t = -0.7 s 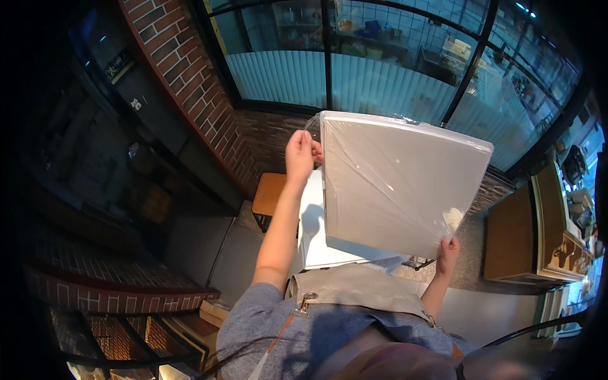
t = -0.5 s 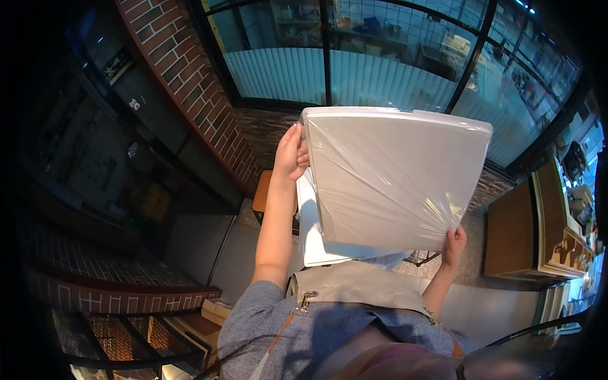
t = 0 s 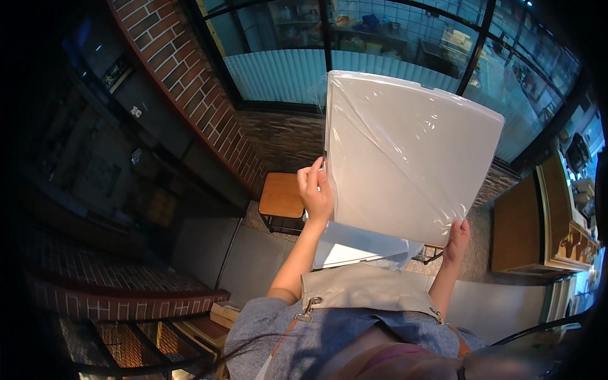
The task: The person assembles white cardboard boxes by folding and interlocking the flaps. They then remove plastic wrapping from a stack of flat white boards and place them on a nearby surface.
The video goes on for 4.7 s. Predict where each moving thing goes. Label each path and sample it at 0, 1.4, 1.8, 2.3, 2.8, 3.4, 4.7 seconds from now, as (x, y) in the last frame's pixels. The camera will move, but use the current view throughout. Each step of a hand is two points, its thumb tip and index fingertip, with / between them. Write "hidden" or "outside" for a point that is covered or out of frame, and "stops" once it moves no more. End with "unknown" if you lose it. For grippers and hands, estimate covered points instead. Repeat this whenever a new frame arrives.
stack of flat white boards: (405, 157) (408, 180) (421, 192) (364, 219) (364, 218) (358, 220) (282, 282)
clear plastic wrapping: (405, 157) (412, 175) (463, 216) (450, 297) (435, 292) (385, 290) (385, 290)
left hand: (326, 170)/(324, 166) (337, 171)/(344, 171) (337, 180)/(342, 181) (298, 212)/(303, 213) (311, 228)/(300, 227) (313, 250)/(305, 251) outside
right hand: (455, 222)/(454, 212) (474, 227)/(464, 226) (484, 262)/(477, 263) (475, 325)/(472, 330) (462, 301)/(466, 302) (422, 280)/(428, 279) (242, 350)/(234, 345)

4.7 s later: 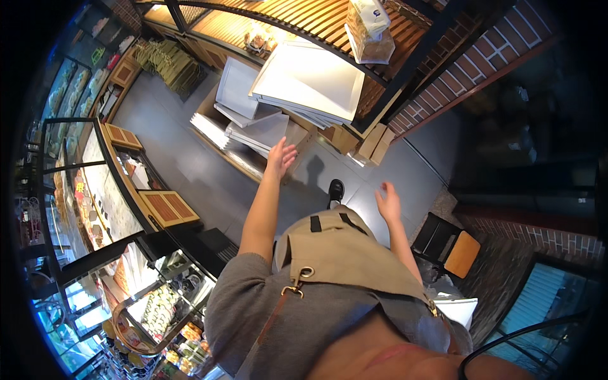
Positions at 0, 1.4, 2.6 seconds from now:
white box lid with gold dots and logo: hidden (474, 236) (429, 320)
plain white box tray: (310, 79) (300, 78) (438, 199)
left hand: (284, 137)/(285, 142) (288, 93)/(294, 101) (388, 180)/(397, 168)
right hand: (375, 192)/(383, 183) (445, 316)/(449, 310) (407, 348)/(392, 355)

